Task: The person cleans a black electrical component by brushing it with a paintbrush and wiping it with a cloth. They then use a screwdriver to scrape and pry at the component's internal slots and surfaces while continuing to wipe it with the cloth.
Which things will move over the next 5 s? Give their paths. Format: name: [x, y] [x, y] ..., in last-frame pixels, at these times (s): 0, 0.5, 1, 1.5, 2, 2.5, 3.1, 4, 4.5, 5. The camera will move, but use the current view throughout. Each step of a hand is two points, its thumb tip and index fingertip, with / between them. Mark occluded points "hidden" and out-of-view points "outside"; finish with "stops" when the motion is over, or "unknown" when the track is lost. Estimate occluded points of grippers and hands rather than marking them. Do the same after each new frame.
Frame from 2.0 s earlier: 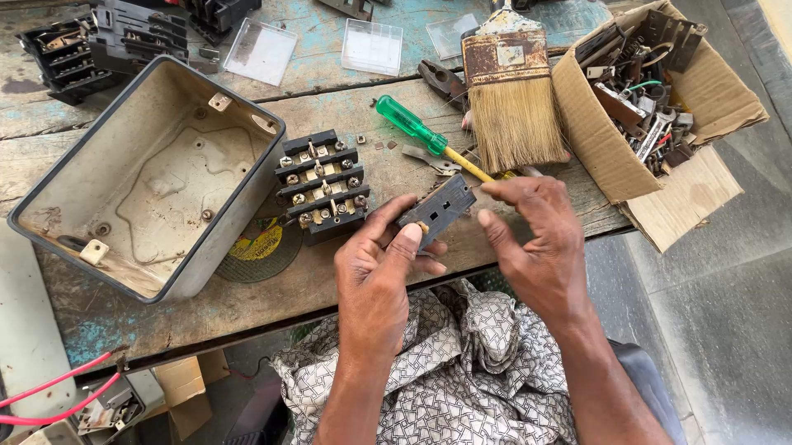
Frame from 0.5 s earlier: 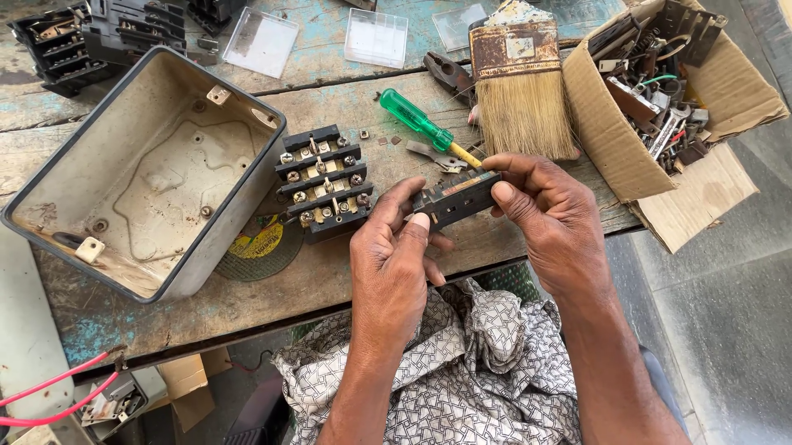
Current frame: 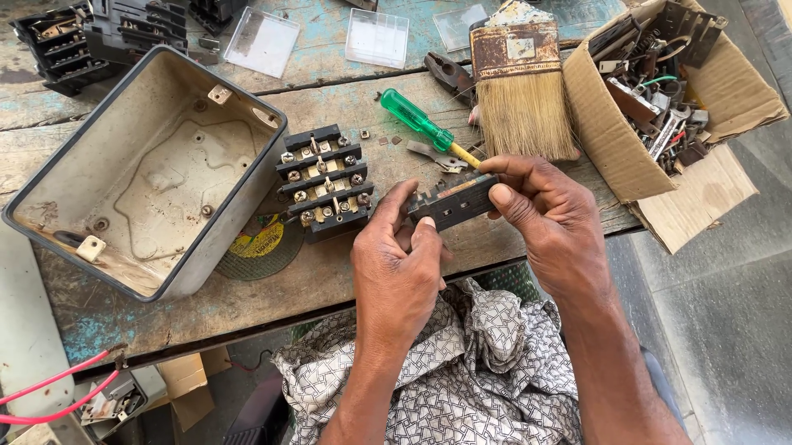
black slotted electrical block: [455, 204] [466, 199] [483, 204] [479, 213] [485, 216] [497, 227] [511, 217] [510, 220] [514, 233] [519, 248]
left hand: [430, 221]/[414, 182] [428, 233]/[430, 181] [436, 222]/[451, 194] [435, 214]/[445, 209] [443, 217]/[450, 217] [461, 225]/[469, 228] [505, 255]/[478, 198] [505, 265]/[483, 220] [491, 270]/[477, 206] [495, 265]/[482, 217]
right hand: [491, 193]/[486, 170] [506, 181]/[493, 164] [517, 177]/[494, 167] [514, 180]/[488, 173] [492, 255]/[488, 164] [492, 256]/[480, 206] [551, 227]/[484, 191] [522, 241]/[498, 201] [486, 274]/[497, 204] [461, 286]/[495, 219]

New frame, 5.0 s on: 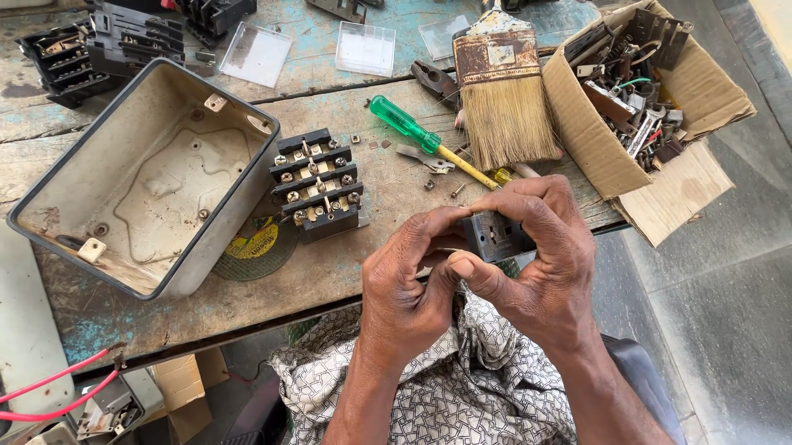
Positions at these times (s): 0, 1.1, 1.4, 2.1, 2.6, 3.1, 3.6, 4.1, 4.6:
black slotted electrical block: [500, 235] [511, 241] [510, 241] [509, 233] [500, 217] [498, 216] [499, 216] [497, 215] [487, 210]
small U-shaped metal contact: hidden hidden hidden hidden [500, 228] [495, 224] [492, 224] [488, 222] [482, 217]
left hand: [479, 253]/[465, 208] [487, 261]/[479, 216] [483, 260]/[474, 213] [486, 257]/[473, 211] [518, 249]/[480, 214] [521, 245]/[477, 220] [511, 242]/[478, 212] [506, 239]/[472, 213] [508, 237]/[473, 221]
right hand: [446, 271]/[477, 209] [460, 269]/[500, 213] [455, 272]/[497, 215] [474, 261]/[495, 214] [546, 192]/[490, 202] [543, 187]/[484, 198] [542, 179]/[481, 203] [539, 178]/[487, 193] [530, 185]/[479, 192]

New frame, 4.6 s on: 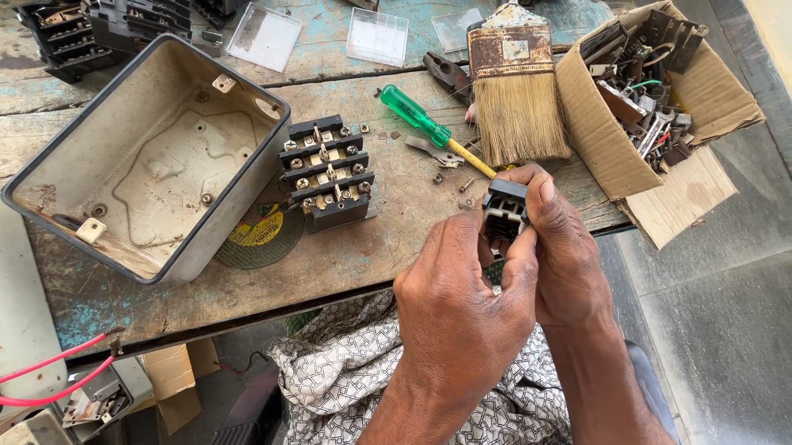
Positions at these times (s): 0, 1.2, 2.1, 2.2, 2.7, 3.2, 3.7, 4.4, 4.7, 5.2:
black slotted electrical block: [505, 210] [536, 197] [525, 215] [525, 215] [511, 215] [495, 216] [499, 219] [498, 220] [492, 220] [457, 214]
small U-shaped metal contact: [504, 216] [511, 230] [436, 212] [424, 216] [411, 219] hidden hidden hidden hidden hidden
left hand: [529, 238]/[494, 221] [526, 256]/[496, 220] [444, 238]/[420, 199] [431, 238]/[405, 204] [422, 240]/[389, 207] [433, 222]/[431, 189] [488, 236]/[473, 186] [492, 237]/[474, 184] [472, 238]/[467, 186] [472, 232]/[452, 191]
right hand: [553, 186]/[497, 191] [571, 176]/[546, 175] [571, 185]/[501, 187] [567, 185]/[503, 188] [555, 186]/[482, 180] [530, 195]/[469, 177] [535, 201]/[505, 174] [534, 204]/[490, 182] [533, 210]/[525, 174] [479, 255]/[472, 188]

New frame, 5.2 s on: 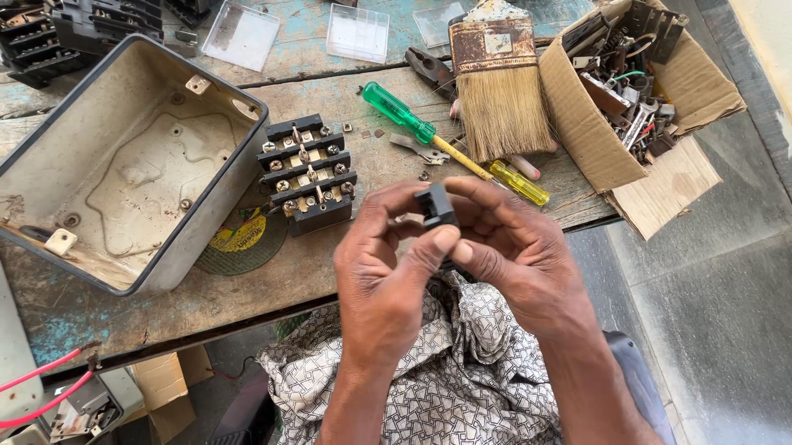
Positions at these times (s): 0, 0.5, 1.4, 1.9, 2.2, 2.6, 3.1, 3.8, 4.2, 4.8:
black slotted electrical block: [437, 213] [284, 239] [378, 262] [430, 230] [425, 225] [419, 222] stops
yellow-handled screwdriver: [511, 178] [511, 178] [511, 178] [526, 183] [522, 184] [560, 196] [527, 204] [506, 210] [499, 212] [482, 212]
left hand: [451, 230]/[431, 189] [239, 276]/[257, 195] [341, 271]/[384, 208] [396, 211]/[437, 181] [392, 204]/[429, 172] [381, 186]/[430, 172] [379, 180]/[429, 169] stops
right hand: [460, 253]/[452, 186] [460, 216]/[460, 195] [486, 188]/[482, 167] [513, 186]/[522, 164] [518, 194]/[533, 180] [563, 196]/[566, 181] [541, 189]/[536, 188] [497, 210]/[490, 190] [490, 214]/[483, 192] [486, 215]/[478, 195]

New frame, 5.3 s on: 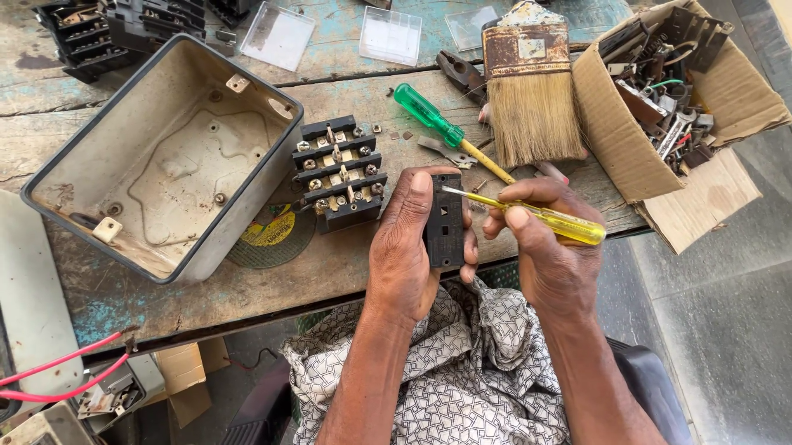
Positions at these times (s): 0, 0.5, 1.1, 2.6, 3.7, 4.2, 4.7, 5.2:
yellow-handled screwdriver: [526, 211] [526, 215] [526, 212] [556, 217] [527, 212] [527, 211] [519, 211] [519, 212]
right hand: [517, 217]/[507, 195] [517, 220]/[508, 198] [522, 214]/[507, 194] [559, 225]/[539, 209] [528, 212]/[510, 194] [527, 210]/[509, 194] [519, 216]/[502, 200] [519, 217]/[500, 200]

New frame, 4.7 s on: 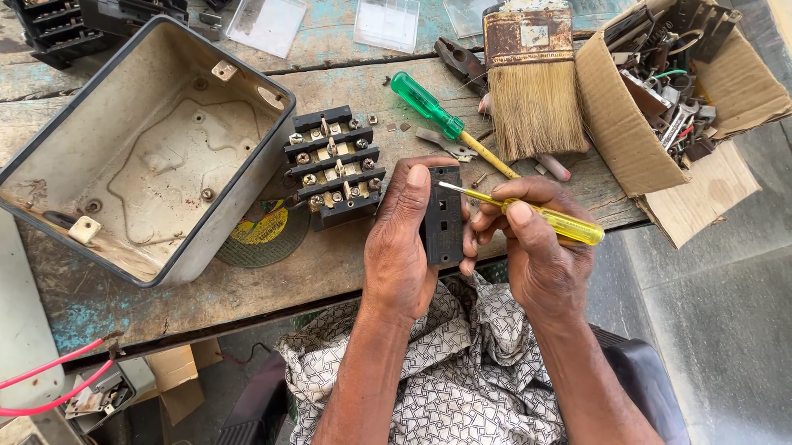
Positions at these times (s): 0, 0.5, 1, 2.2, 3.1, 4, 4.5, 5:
right hand: [523, 215]/[505, 199] [524, 217]/[504, 198] [521, 212]/[499, 194] [531, 218]/[510, 195] [534, 216]/[513, 193] stops

